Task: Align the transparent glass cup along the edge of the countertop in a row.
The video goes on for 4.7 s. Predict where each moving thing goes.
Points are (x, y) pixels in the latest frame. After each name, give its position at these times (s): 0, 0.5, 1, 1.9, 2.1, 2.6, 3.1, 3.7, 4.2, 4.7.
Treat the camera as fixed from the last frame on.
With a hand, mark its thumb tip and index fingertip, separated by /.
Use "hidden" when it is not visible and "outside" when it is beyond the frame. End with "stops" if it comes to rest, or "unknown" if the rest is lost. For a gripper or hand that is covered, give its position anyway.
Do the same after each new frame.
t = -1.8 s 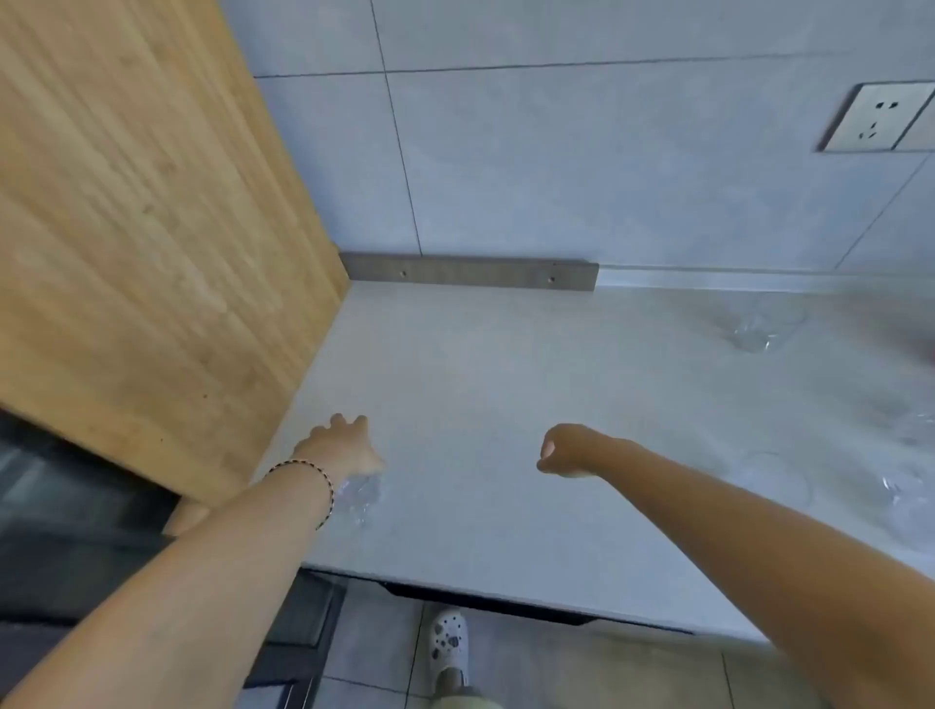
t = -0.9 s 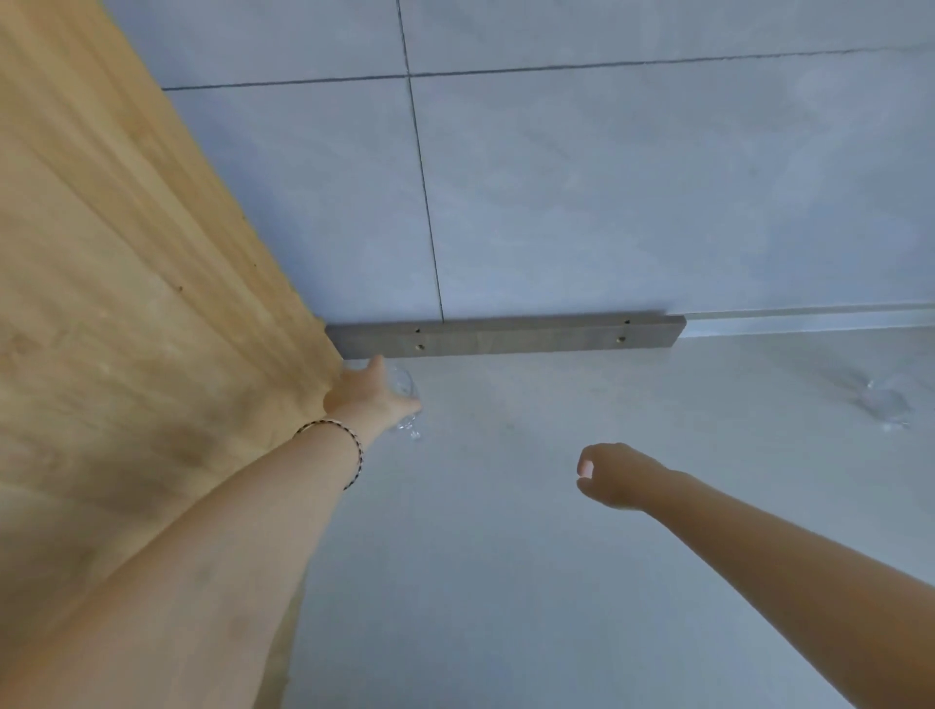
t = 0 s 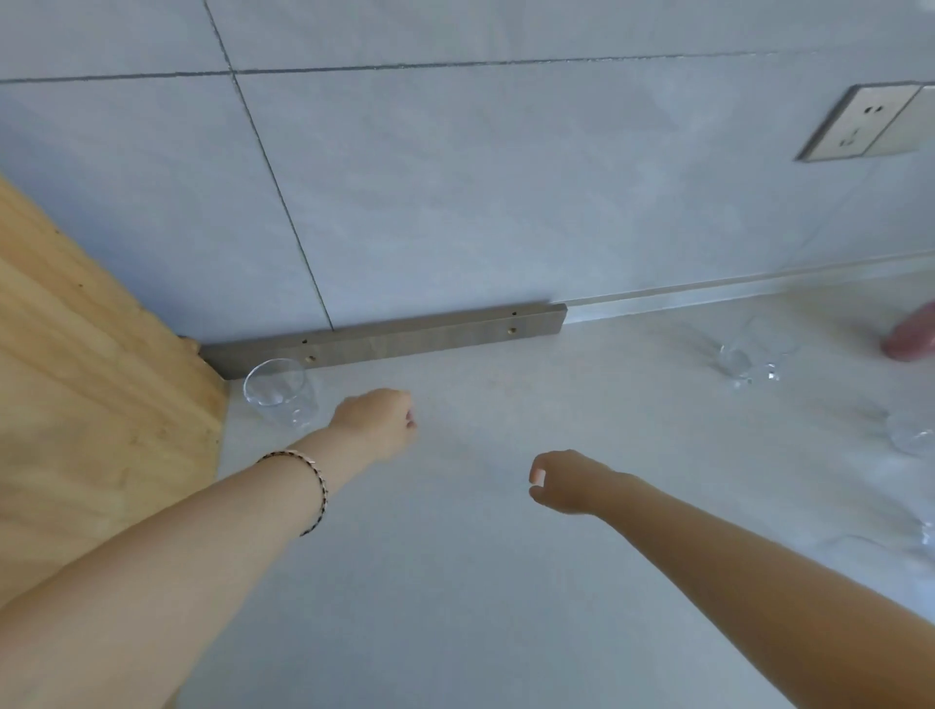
clear glass mug: (852, 557) (852, 557) (842, 579) (396, 380) stops
clear glass mug: (755, 354) (755, 354) (755, 354) (755, 354) (755, 354) (755, 354) (755, 354) (752, 353) (560, 385) (477, 357)
left hand: (410, 418)/(406, 416) (649, 540)/(652, 549) (586, 570)/(600, 578) (296, 478)/(282, 474) (302, 480)/(292, 480) (419, 477)/(415, 477) (683, 430)/(670, 436) (664, 447)/(651, 454) (502, 492)/(499, 499) (388, 502)/(389, 500)
right hand: (533, 482)/(531, 474) (844, 565)/(827, 522) (868, 622)/(819, 528) (381, 407)/(399, 349) (369, 392)/(397, 342) (552, 446)/(550, 432) (798, 370)/(795, 340) (762, 368)/(785, 333) (566, 408)/(574, 352) (477, 378)/(485, 326)

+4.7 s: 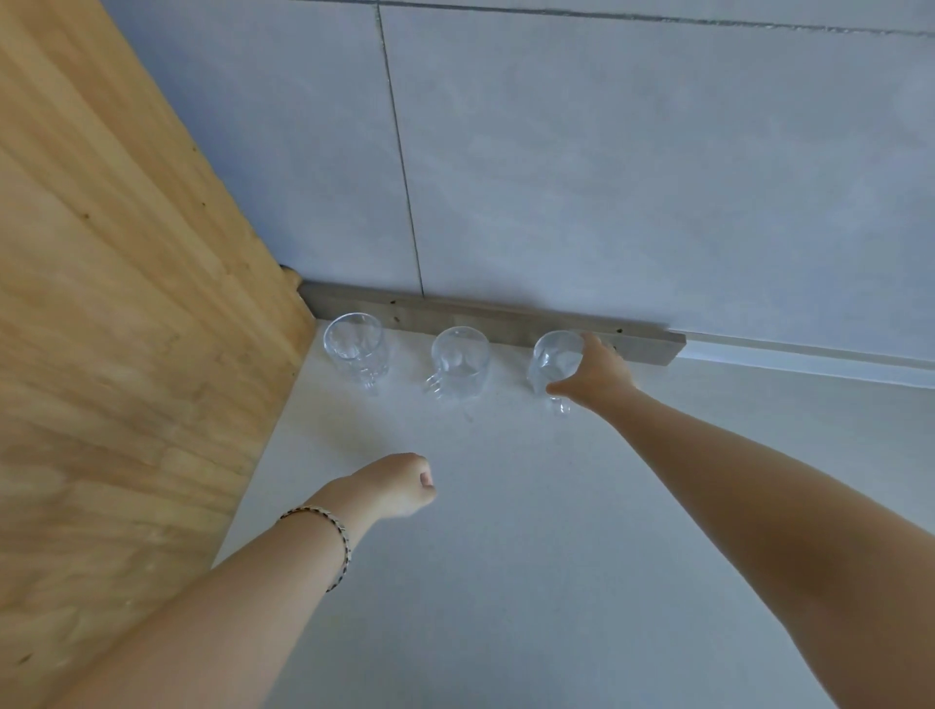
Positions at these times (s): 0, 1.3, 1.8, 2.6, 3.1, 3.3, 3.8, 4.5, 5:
clear glass mug: hidden outside (874, 632) (661, 390) (670, 396) stops
clear glass mug: outside outside outside outside outside outside outside (710, 573) (389, 473)
left hand: (420, 488)/(421, 487) outside (689, 637)/(681, 642) (511, 485)/(517, 485) (672, 550)/(682, 561) (799, 605)/(794, 616) (913, 684)/(887, 681) (511, 660)/(516, 682) (250, 583)/(238, 594)
right hand: (549, 389)/(577, 335) outside (899, 689)/(875, 586) (653, 414)/(686, 357) (888, 614)/(872, 568) outside outside (758, 667)/(729, 553) (356, 523)/(369, 442)

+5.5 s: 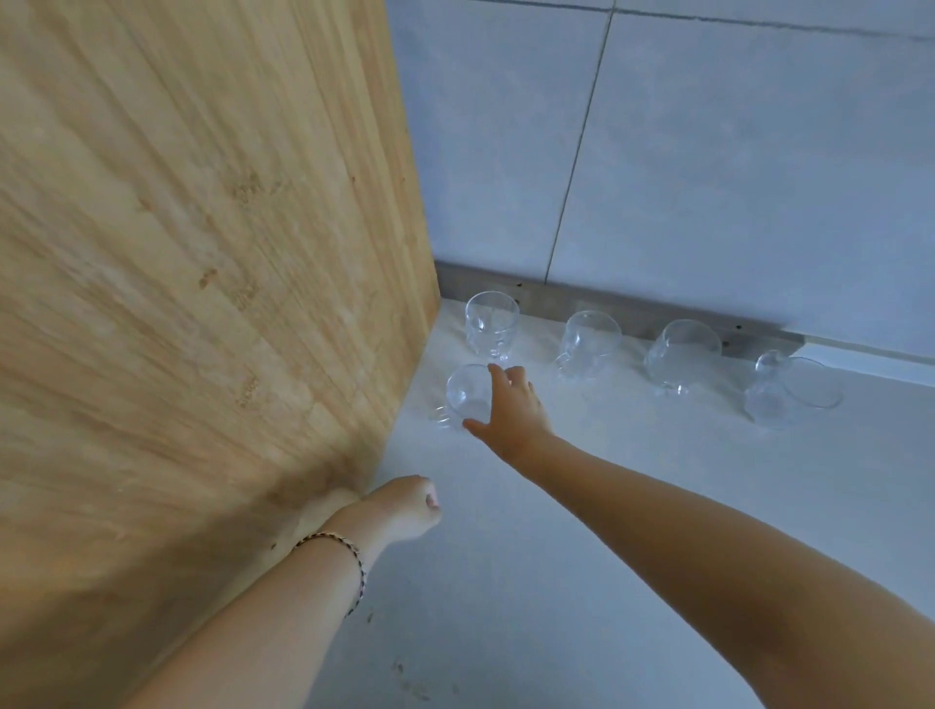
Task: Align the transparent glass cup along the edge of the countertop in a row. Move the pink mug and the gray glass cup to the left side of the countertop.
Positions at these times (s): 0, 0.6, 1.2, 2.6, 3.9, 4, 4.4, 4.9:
yellowish clear glass mug: outside outside outside (883, 590) (605, 418) stops
left hand: (425, 507)/(422, 506) (716, 517)/(730, 524) outside (882, 591)/(845, 611) (688, 473)/(668, 448) (769, 520)/(752, 517) outside outside
right hand: (467, 416)/(490, 367) outside outside outside (888, 565)/(883, 553) outside outside outside

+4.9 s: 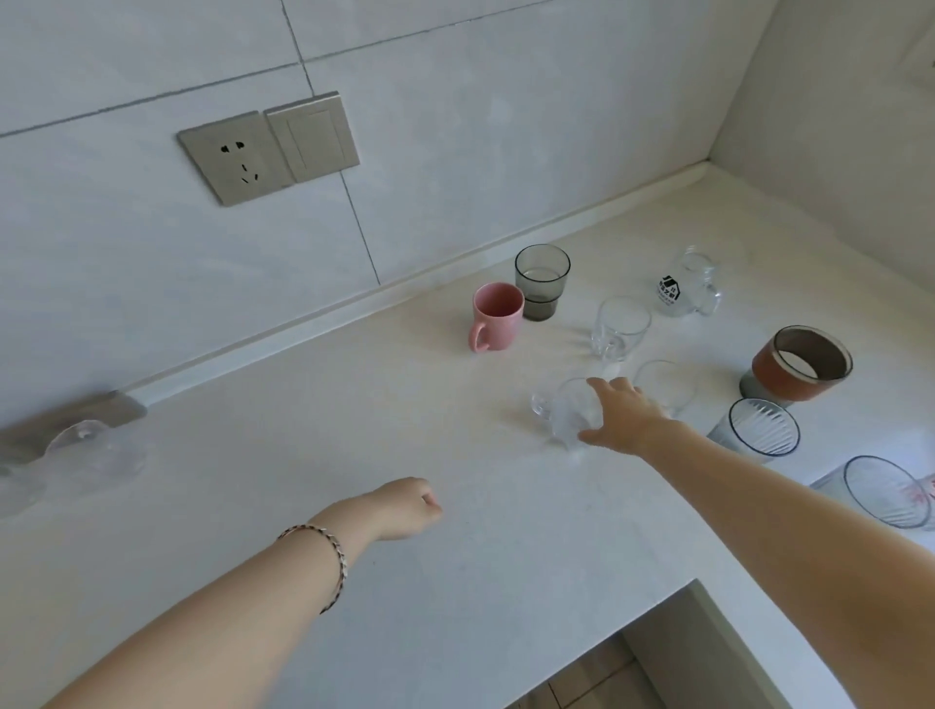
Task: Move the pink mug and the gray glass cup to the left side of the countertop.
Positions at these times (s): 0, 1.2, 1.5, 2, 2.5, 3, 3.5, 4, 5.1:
clear glass mug: (571, 411) (36, 577) outside stops
clear glass mug: (662, 390) (662, 390) (662, 390) (662, 390) (662, 390) (653, 399) (560, 429) (196, 536) (85, 524)
left hand: (436, 507)/(438, 514) outside outside outside (330, 513)/(332, 520) (427, 490)/(429, 497) (338, 547)/(342, 553) outside (94, 622)/(69, 629)
right hand: (579, 435)/(589, 378) outside/(28, 543) outside (101, 604)/(139, 535) (523, 477)/(538, 446) (639, 413)/(654, 356) (547, 453)/(540, 390) (157, 581)/(154, 507) (278, 505)/(298, 476)

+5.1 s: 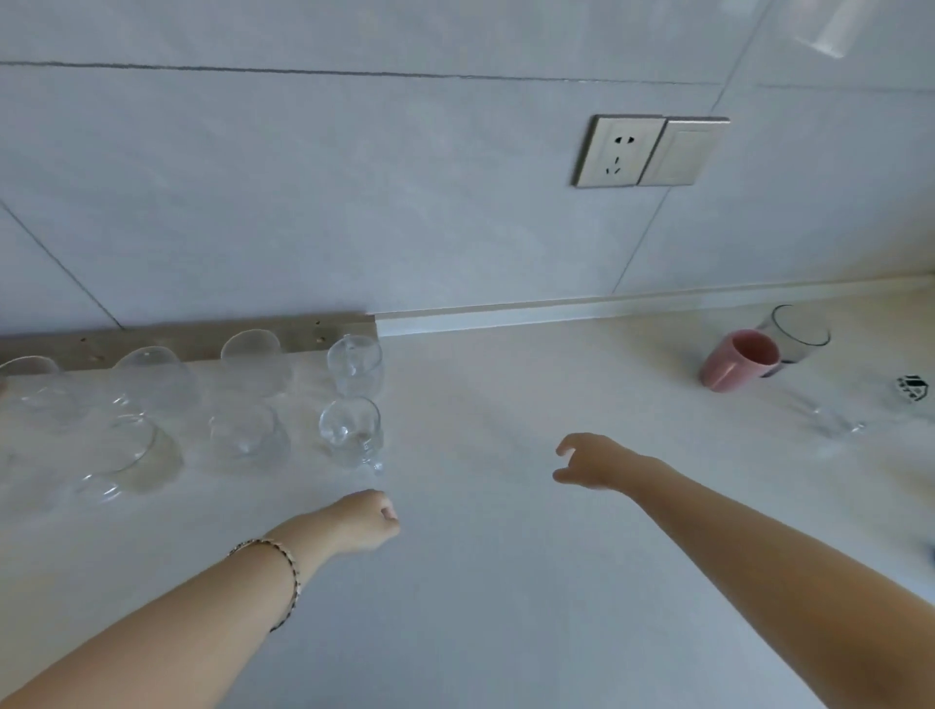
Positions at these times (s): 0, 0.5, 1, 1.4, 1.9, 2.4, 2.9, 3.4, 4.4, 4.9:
pink mug: (739, 360) (736, 362) (723, 368) (644, 421) (344, 534) (41, 571) outside outside stops
left hand: (383, 522)/(382, 522) (606, 470)/(614, 478) (583, 452)/(589, 458) (479, 530)/(488, 537) (128, 678)/(116, 699) outside outside (79, 673)/(49, 687) (737, 553)/(752, 563) (683, 546)/(697, 557)
right hand: (555, 474)/(558, 451) (763, 374)/(757, 354) (746, 376)/(740, 330) (669, 439)/(648, 384) (307, 590)/(297, 510) outside outside (243, 626)/(268, 589) outside outside

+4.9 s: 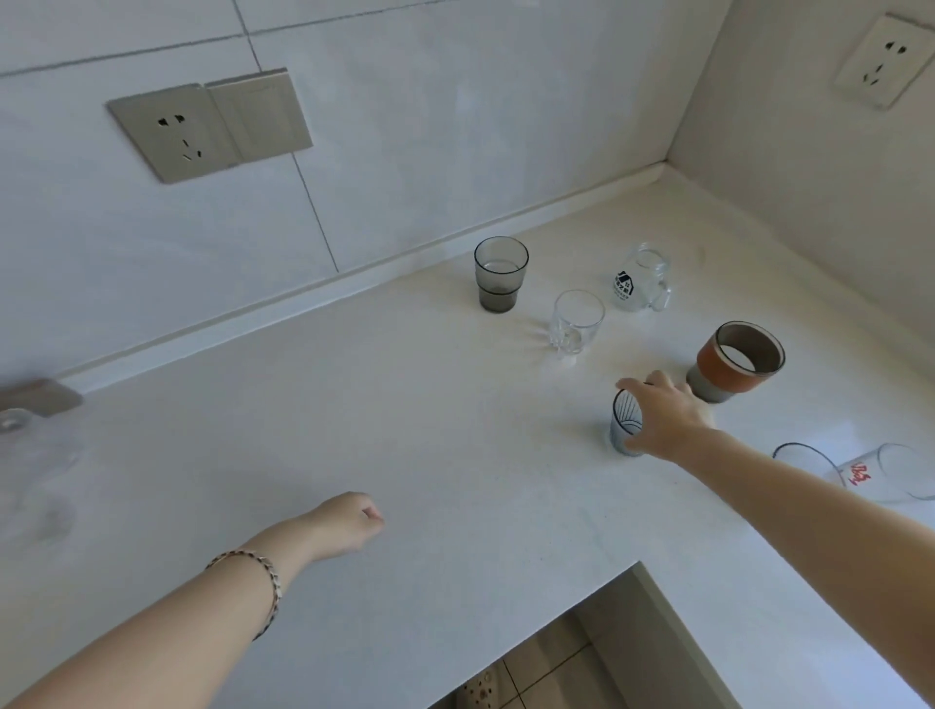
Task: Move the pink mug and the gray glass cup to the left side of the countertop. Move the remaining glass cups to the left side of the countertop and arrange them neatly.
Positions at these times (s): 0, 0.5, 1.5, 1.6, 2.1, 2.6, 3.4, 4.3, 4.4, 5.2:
gray ribbed glass tumbler: (633, 421) (243, 520) outside outside stops
blue-gray ribbed glass tumbler: (806, 465) (806, 465) (806, 465) (806, 465) (806, 465) (806, 465) (733, 473) (2, 662) outside outside
left hand: (374, 521)/(378, 530) (64, 676)/(63, 688) outside outside outside (432, 547)/(427, 557) (498, 517)/(500, 520) outside outside outside
right hand: (624, 440)/(617, 381) (238, 553)/(224, 471) outside outside (148, 628)/(186, 588) (599, 537)/(602, 519) (735, 491)/(748, 429) outside outside outside

